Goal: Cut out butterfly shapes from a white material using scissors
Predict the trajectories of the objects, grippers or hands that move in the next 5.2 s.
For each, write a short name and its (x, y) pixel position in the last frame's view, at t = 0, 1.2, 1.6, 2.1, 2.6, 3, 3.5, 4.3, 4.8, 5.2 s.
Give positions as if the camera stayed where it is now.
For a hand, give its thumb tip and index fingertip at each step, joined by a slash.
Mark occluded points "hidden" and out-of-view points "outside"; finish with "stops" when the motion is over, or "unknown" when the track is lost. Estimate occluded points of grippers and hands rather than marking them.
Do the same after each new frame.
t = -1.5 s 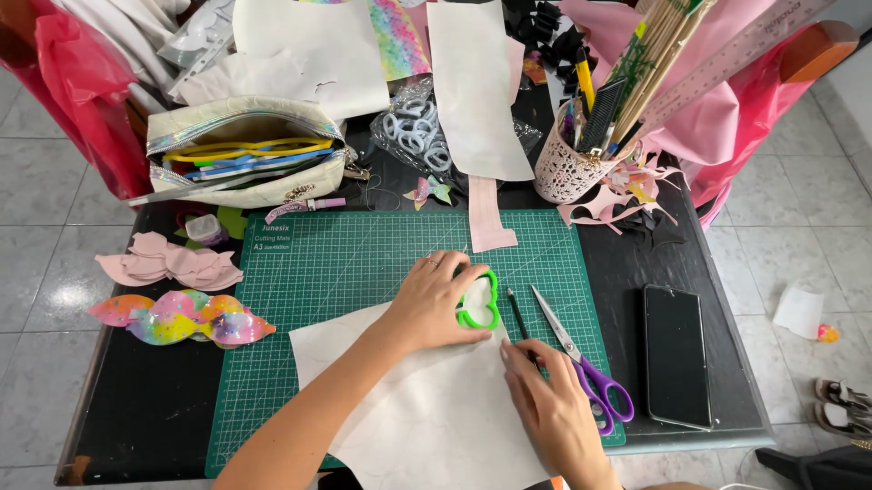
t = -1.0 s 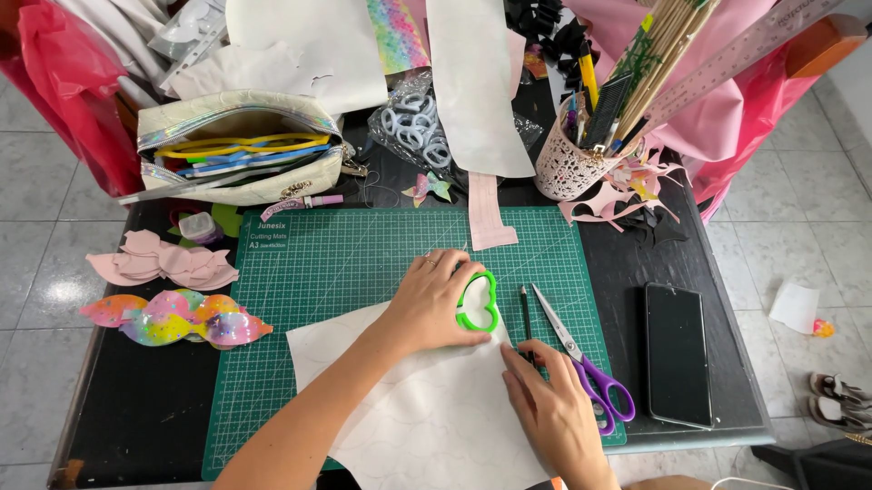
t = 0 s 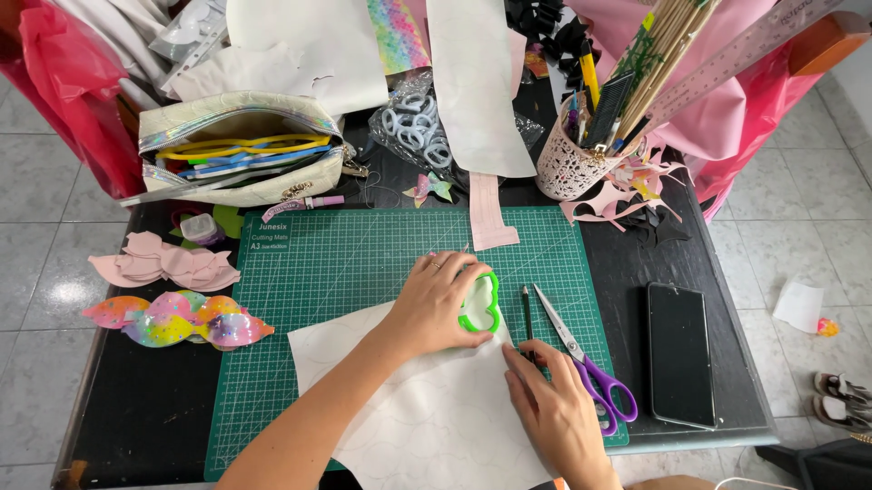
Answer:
black pen: (529, 324) (532, 326) (571, 298) (522, 266) (505, 263) (504, 264) (495, 264) (499, 256) (486, 250) (492, 297)
right hand: (510, 375)/(506, 345) (513, 377)/(509, 347) (569, 305)/(578, 295) (518, 263)/(528, 259) (493, 260)/(504, 256) (494, 255)/(503, 252) (486, 263)/(495, 258) (490, 253)/(497, 246) (477, 257)/(487, 249) (495, 297)/(496, 299)

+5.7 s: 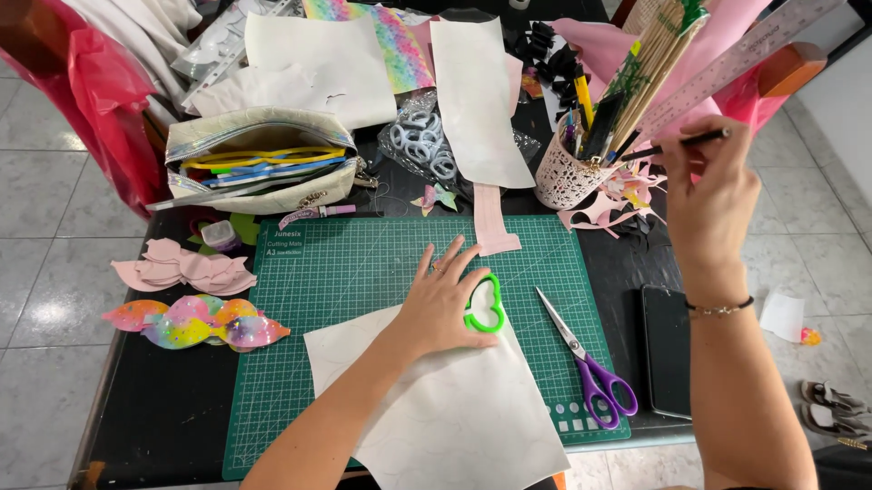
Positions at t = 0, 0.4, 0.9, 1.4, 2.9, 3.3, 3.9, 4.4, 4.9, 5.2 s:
green butterfly cutter: (484, 305) (453, 249) (366, 233) (397, 243) stops
black pen: (674, 144) (633, 145) hidden hidden hidden hidden hidden hidden hidden hidden
purple-handled scissors: (585, 358) (585, 358) (583, 359) (585, 354) (550, 424) (532, 430) (520, 438) stops
large white sheet of material: (439, 395) (439, 395) (439, 395) (442, 406) (451, 446) (449, 445) (438, 437) (439, 440) stops
butterfly cutout, white with rainbow side: hidden hidden hidden hidden (509, 392) (510, 405) (503, 411) (503, 414) (507, 420) (507, 424)
left hand: (496, 342)/(487, 276) (470, 277)/(453, 215) (441, 254)/(429, 218) (488, 314)/(478, 301) (525, 383)/(479, 361) (520, 384)/(511, 390) (512, 390)/(499, 403) (511, 392)/(504, 407) (515, 395)/(510, 412) (516, 398)/(510, 415)
right hand: (667, 136)/(691, 140) (621, 162)/(648, 140) (600, 400)/(599, 372) (601, 401)/(603, 353) outside/(551, 467) outside/(516, 475) outside/(479, 475) outside/(499, 475) outside outside/(504, 469)

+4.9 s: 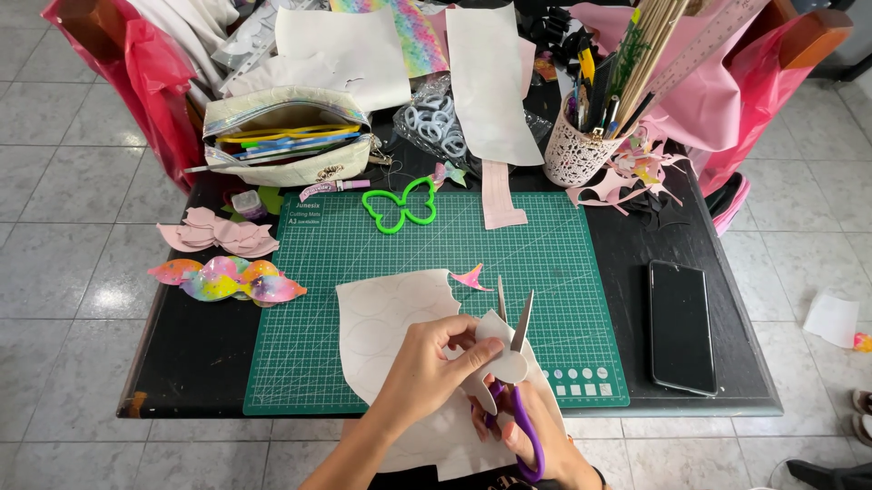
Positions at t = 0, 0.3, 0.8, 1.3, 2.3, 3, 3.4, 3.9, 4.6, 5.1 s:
purple-handled scissors: (510, 381) (511, 383) (519, 387) (529, 385) (538, 379) (532, 375) (515, 378) (512, 375) (516, 371) (526, 378)
butterfly cutout, white with rainbow side: (493, 363) (492, 365) (487, 366) (490, 369) (483, 373) (502, 369) stops
left hand: (501, 340)/(497, 358) (500, 340)/(495, 359) (500, 347)/(483, 366) (510, 354)/(480, 374) (504, 359)/(482, 375) (506, 339)/(501, 360) (505, 342)/(500, 363) (499, 332)/(508, 347) (500, 335)/(507, 355) (502, 337)/(500, 366)
right hand: (505, 426)/(483, 435) (505, 425)/(493, 415) (516, 436)/(520, 424) (535, 437)/(530, 424) (542, 438)/(559, 412) (532, 427)/(526, 418) (507, 423)/(464, 391) (506, 413)/(461, 404) (509, 413)/(470, 389) (519, 425)/(521, 424)

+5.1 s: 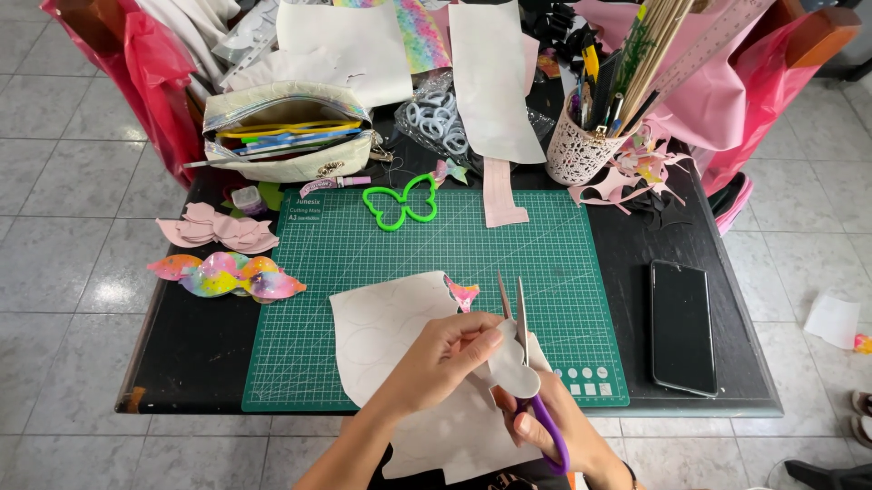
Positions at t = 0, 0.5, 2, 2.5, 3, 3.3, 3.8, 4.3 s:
purple-handled scissors: (526, 374) (538, 378) (600, 300) (596, 301) (565, 316) (578, 348) (531, 350) (532, 353)
butterfly cutout, white with rainbow side: (504, 366) (499, 366) (508, 308) (502, 305) (482, 312) (409, 361) (277, 377) (218, 340)
left hand: (501, 333)/(499, 362) (504, 338)/(482, 358) (502, 239)/(520, 287) (476, 240)/(508, 289) (483, 321)/(482, 324) (404, 361)/(410, 368) (267, 378)/(273, 377) (185, 349)/(203, 335)
right hand: (518, 421)/(520, 420) (529, 425)/(550, 423) (536, 312)/(569, 324) (531, 311)/(566, 324) (511, 330)/(542, 343) (529, 368)/(556, 376) (509, 381)/(536, 377) (511, 382)/(540, 382)

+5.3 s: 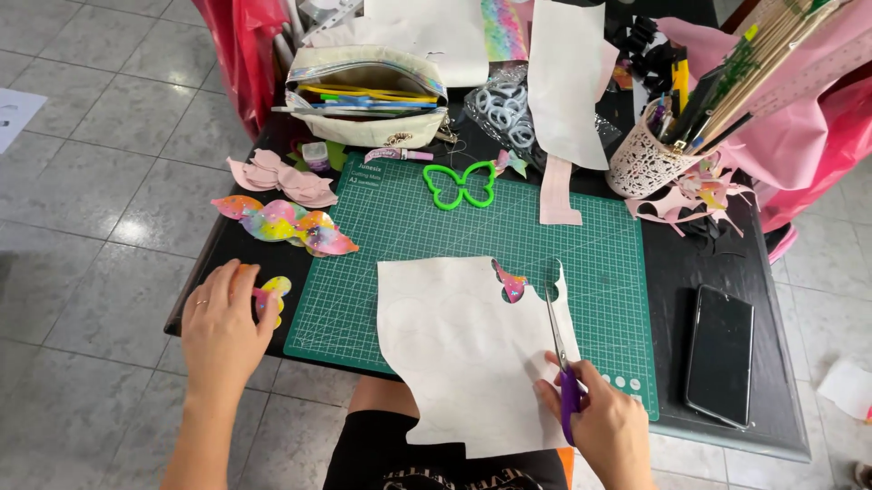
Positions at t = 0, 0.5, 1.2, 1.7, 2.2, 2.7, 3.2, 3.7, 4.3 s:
purple-handled scissors: (564, 365) (649, 343) (623, 332) (657, 373) (671, 429) (766, 379) (806, 371) (785, 347) (682, 427)
large white sheet of material: (474, 351) (474, 351) (496, 350) (488, 325) (485, 314) (482, 311) (482, 306) (485, 305) (502, 298)
left hand: (269, 292)/(256, 269) (422, 436)/(419, 451) (490, 426)/(480, 461) (485, 440)/(512, 371) (529, 356)/(524, 336) (531, 379)/(515, 357) (521, 372)/(504, 333) (525, 375)/(501, 328) (549, 360)/(531, 316)
right hand: (540, 385)/(562, 379) (612, 355)/(635, 364) (598, 351)/(615, 365) (589, 369)/(625, 383) (620, 432)/(626, 423) (737, 390)/(743, 396) (773, 402)/(779, 384) (765, 375)/(765, 362) (648, 449)/(639, 433)

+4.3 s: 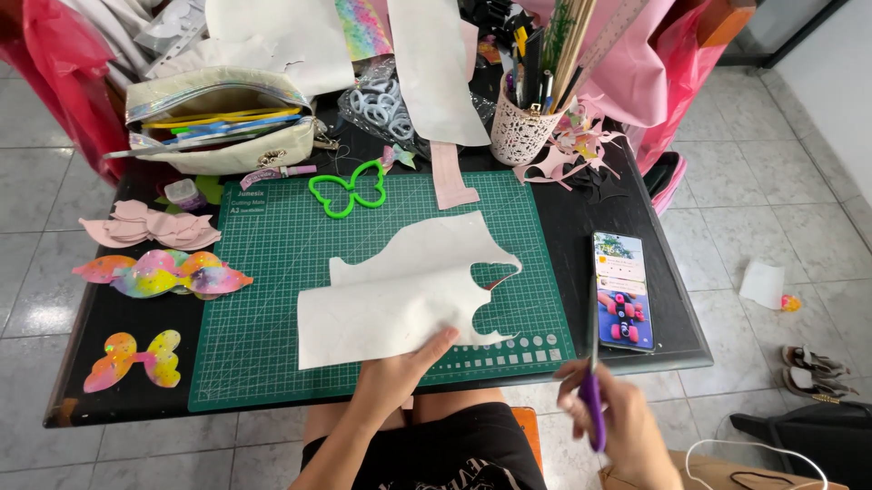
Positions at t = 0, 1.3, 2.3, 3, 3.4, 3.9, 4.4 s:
purple-handled scissors: (593, 367) (476, 380) (480, 377) (482, 379) stops
large white sheet of material: (402, 293) (391, 301) (391, 310) (395, 307) (392, 308) (390, 308) (394, 302)
left hand: (454, 340)/(433, 303) (460, 327)/(440, 316) (464, 336)/(448, 311) (466, 345)/(449, 314) (465, 346)/(448, 322) (454, 341)/(434, 309) (454, 346)/(436, 310)
right hand: (565, 397)/(561, 384) (452, 425)/(458, 416) (454, 424)/(465, 418) (464, 427)/(473, 422) (462, 429)/(476, 429) (466, 434)/(475, 422) (476, 436)/(482, 426)

